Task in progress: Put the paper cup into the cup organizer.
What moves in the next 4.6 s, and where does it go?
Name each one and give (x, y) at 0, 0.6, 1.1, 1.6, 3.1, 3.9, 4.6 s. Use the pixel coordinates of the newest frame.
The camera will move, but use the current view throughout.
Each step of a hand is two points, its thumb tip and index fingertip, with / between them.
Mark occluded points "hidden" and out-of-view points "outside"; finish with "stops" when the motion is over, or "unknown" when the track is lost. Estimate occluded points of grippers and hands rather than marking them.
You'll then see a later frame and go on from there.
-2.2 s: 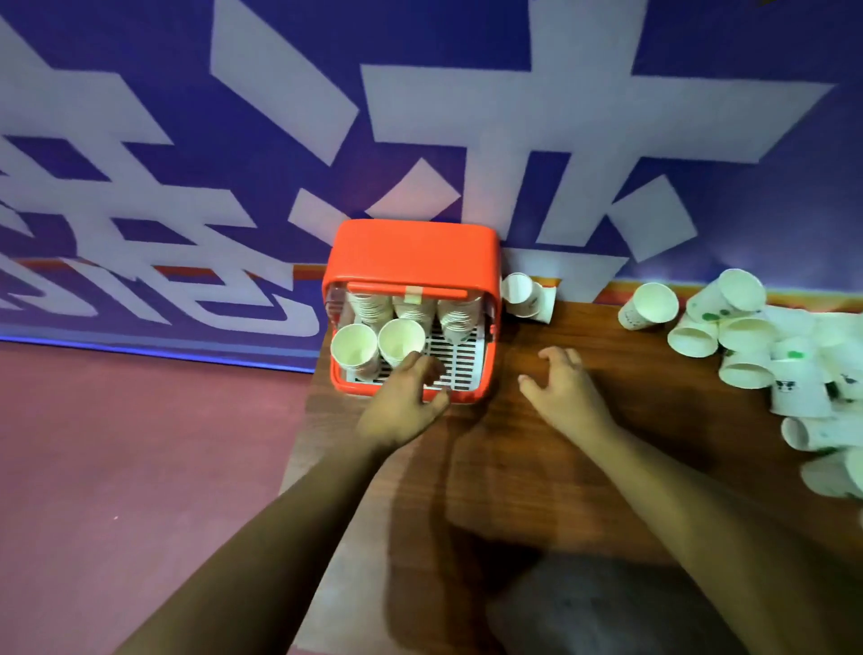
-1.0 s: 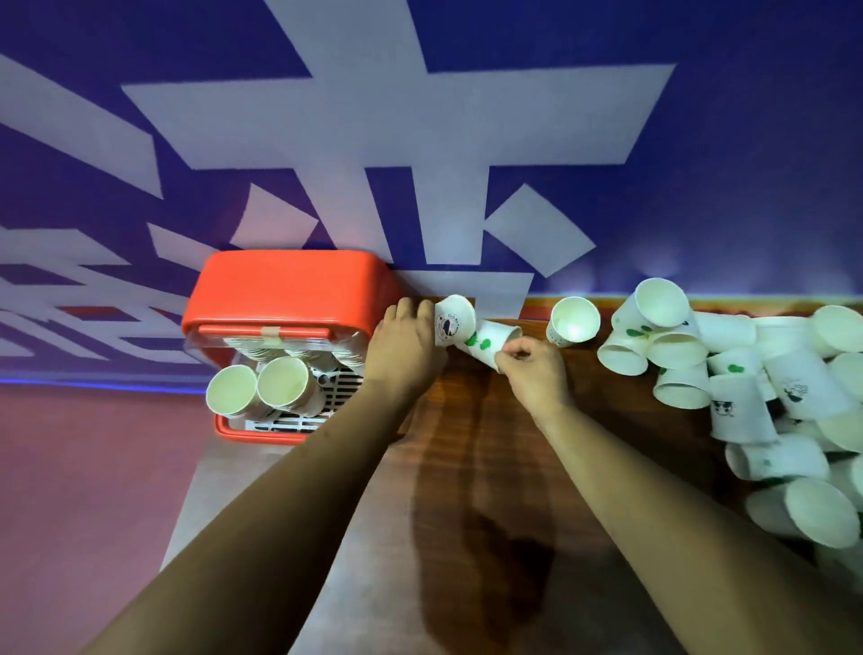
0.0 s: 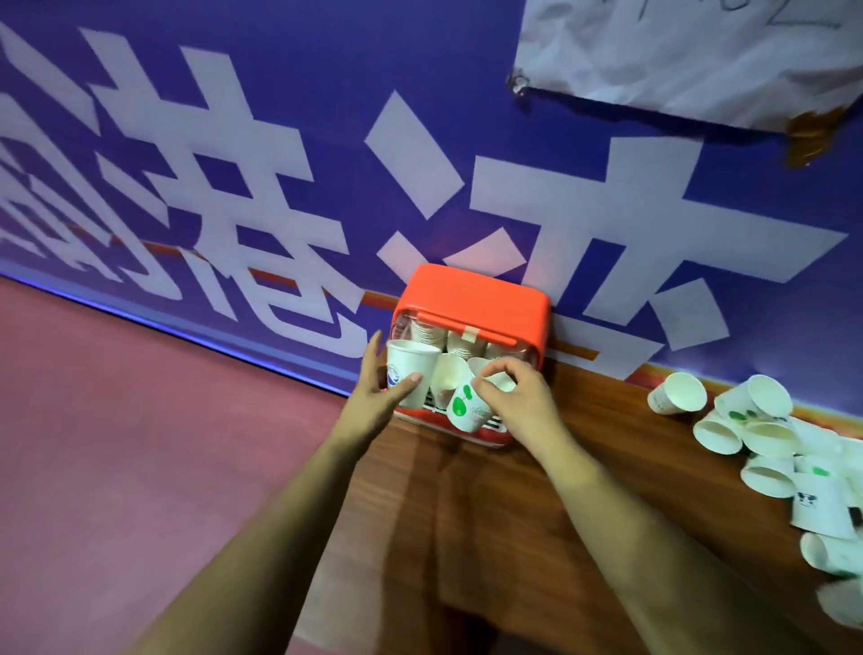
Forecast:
white paper cup with blue logo: (411, 370) (391, 347) (408, 366) (407, 366) (432, 370) (432, 370) hidden
white paper cup with green spots: (476, 402) (451, 367) (447, 375) stops
white paper cup with small print: (677, 394) (677, 394) (677, 394) (677, 394) (679, 391) (656, 378) (404, 344)
white paper cup with green print: (755, 400) (755, 400) (755, 400) (755, 400) (757, 397) (761, 384) (497, 356)
left hand: (419, 377)/(389, 334) (399, 365)/(373, 335) (402, 384)/(391, 347) (413, 386)/(396, 347) (718, 419)/(678, 367) (691, 402)/(659, 363) (421, 362)/(399, 329)
right hand: (475, 382)/(480, 376) (438, 381)/(468, 346) (433, 386)/(463, 359) (431, 389)/(459, 359) (762, 409)/(800, 398) (764, 401)/(765, 408) (482, 376)/(515, 338)

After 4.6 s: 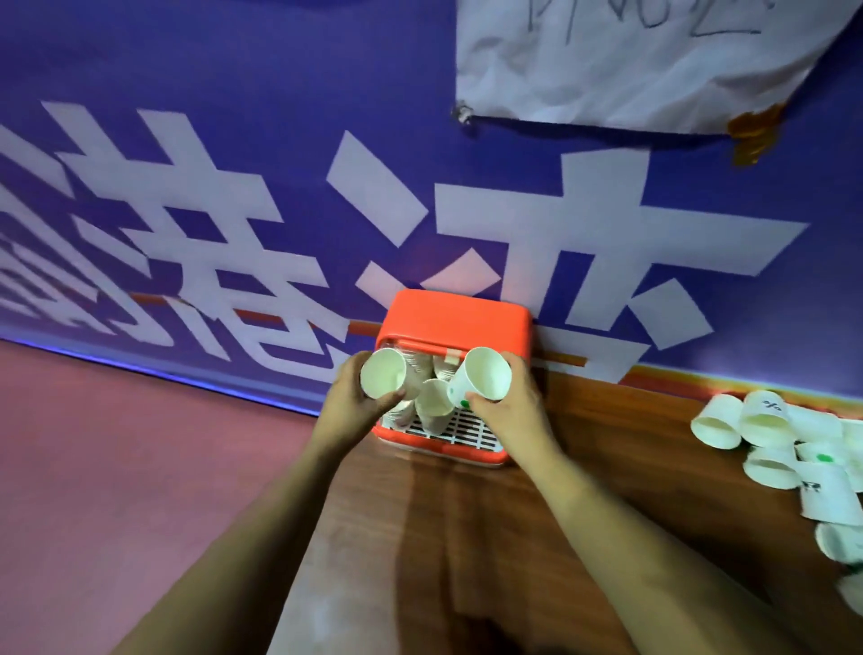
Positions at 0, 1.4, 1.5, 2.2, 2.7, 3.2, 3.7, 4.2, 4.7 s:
white paper cup with small print: (387, 374) (397, 398) stops
white paper cup with green print: (480, 377) (436, 402) stops
white paper cup: (719, 420) (719, 420) (719, 420) (719, 420) (719, 420) (722, 420) (697, 414) (545, 413) (362, 394)
white paper cup with black percent mark: (766, 417) (766, 417) (766, 417) (766, 417) (766, 417) (763, 416) (742, 410) (593, 404) (456, 391)
left hand: (403, 392)/(379, 361) (396, 417)/(389, 375) (397, 417)/(389, 375) (517, 418)/(515, 406) (723, 405)/(700, 397) (726, 407)/(711, 420) (698, 404)/(683, 408) (552, 411)/(530, 410) (366, 391)/(347, 386)
right hand: (465, 401)/(494, 358) (419, 418)/(449, 384) (418, 415)/(448, 383) (616, 447)/(645, 427) (805, 461)/(835, 447) (781, 431)/(788, 411) (778, 428)/(766, 392) (579, 400)/(604, 393) (449, 401)/(481, 375)

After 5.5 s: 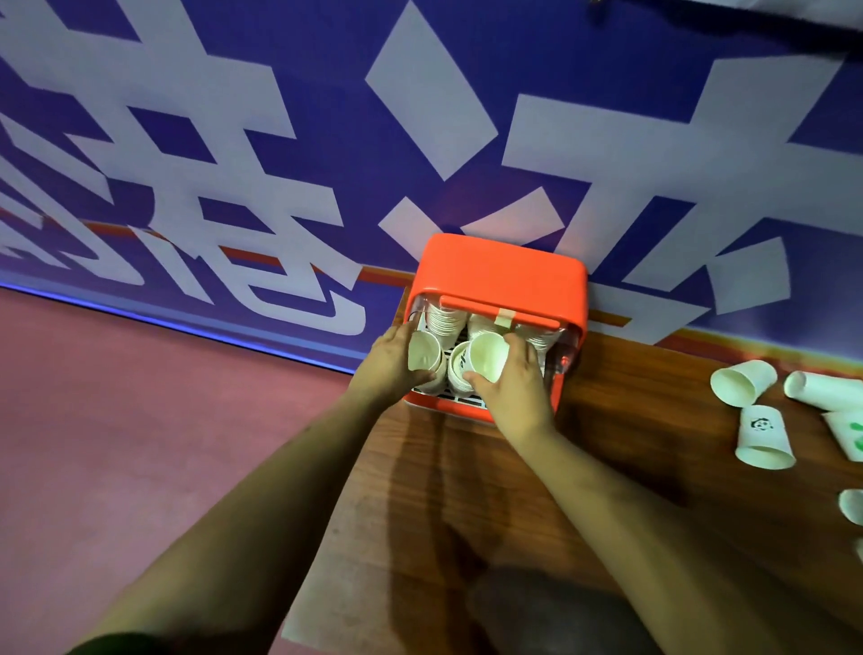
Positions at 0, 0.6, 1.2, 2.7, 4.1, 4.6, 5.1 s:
white paper cup: (423, 354) (428, 358) (443, 362) (534, 372) hidden hidden hidden
white paper cup with green print: (743, 382) (743, 382) (743, 382) (758, 390) (429, 352) (431, 357) (436, 350)
white paper cup with panda print: (765, 436) (765, 436) (765, 436) (725, 435) (479, 359) (480, 367) (477, 357)
left hand: (435, 375)/(414, 323) (433, 382)/(422, 332) (454, 381)/(437, 350) (764, 395)/(725, 367) (443, 372)/(418, 319) (438, 380)/(427, 326) (447, 376)/(427, 327)
right hand: (464, 375)/(503, 336) (458, 386)/(487, 339) (546, 419)/(563, 387) (791, 444)/(804, 447) (482, 383)/(504, 321) (469, 383)/(499, 339) (462, 379)/(497, 337)

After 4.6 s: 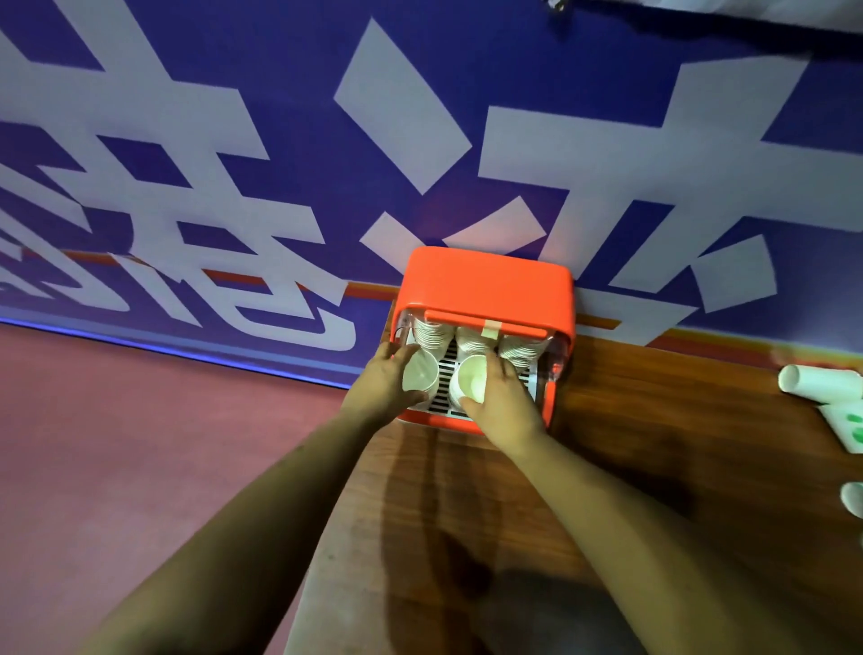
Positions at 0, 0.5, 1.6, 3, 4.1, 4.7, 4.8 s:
white paper cup with green print: (419, 373) (424, 365) (485, 394) (485, 394) hidden hidden hidden
white paper cup with panda print: (471, 380) (467, 369) (533, 399) (533, 399) hidden hidden hidden
white paper cup with black print: outside outside outside (734, 471) (420, 354) (419, 375) (415, 372)
white paper cup: outside outside outside outside (482, 367) (467, 376) (469, 372)
left hand: (428, 396)/(414, 341) (436, 391)/(414, 342) outside (782, 499)/(739, 448) (438, 383)/(407, 331) (432, 399)/(409, 348) (427, 394)/(403, 342)
right hand: (460, 398)/(487, 350) (452, 393)/(485, 348) outside outside (472, 396)/(497, 344) (460, 401)/(484, 356) (463, 398)/(482, 353)

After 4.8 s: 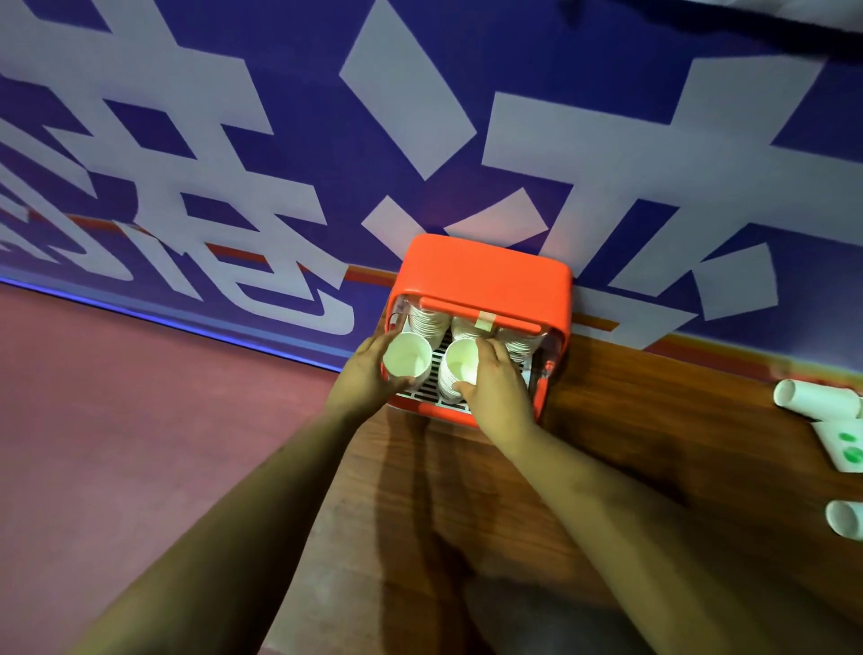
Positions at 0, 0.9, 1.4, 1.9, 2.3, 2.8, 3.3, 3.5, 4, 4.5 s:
white paper cup: outside outside outside outside outside outside (660, 537) (524, 471) (393, 340) (410, 356)
white paper cup: outside outside outside outside outside outside (841, 568) (683, 494) (492, 355) (460, 362)
left hand: (417, 382)/(396, 329) (449, 441)/(432, 413) (848, 628)/(806, 585) outside outside outside (711, 591)/(658, 511) (567, 512)/(513, 446) (423, 367)/(379, 314) (418, 378)/(404, 323)
right hand: (453, 389)/(475, 345) (617, 453)/(644, 424) outside outside outside outside outside (709, 554)/(722, 498) (474, 395)/(517, 339) (444, 388)/(478, 335)

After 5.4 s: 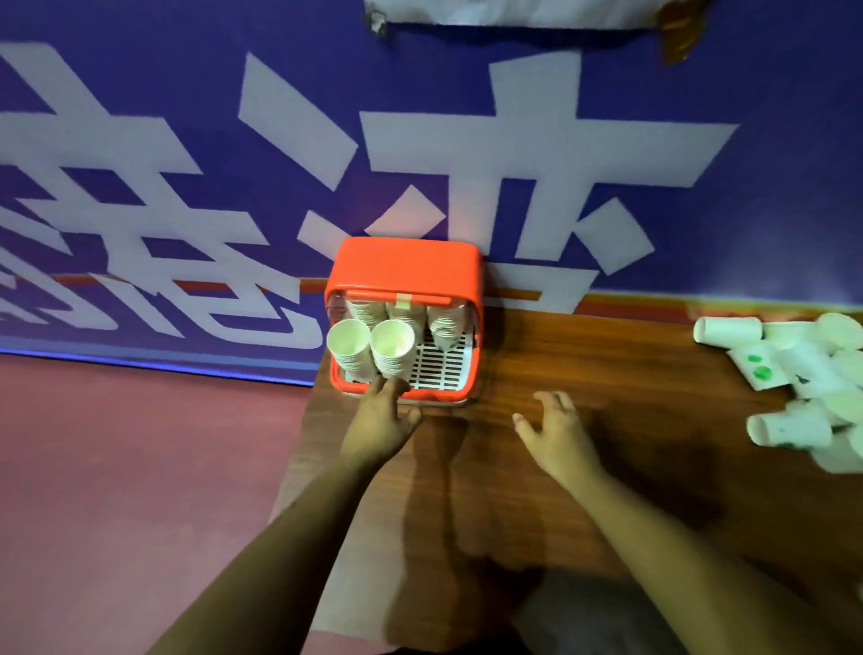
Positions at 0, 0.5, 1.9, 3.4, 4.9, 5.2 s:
white paper cup: outside outside outside (335, 332) (402, 365) hidden
white paper cup: outside outside outside (385, 330) (438, 361) hidden
left hand: (415, 413)/(408, 393) (772, 536)/(755, 521) (853, 519)/(815, 467) (357, 354)/(338, 316) (683, 488)/(656, 457) outside
right hand: (516, 416)/(535, 395) outside outside (385, 356)/(406, 311) (849, 550)/outside outside

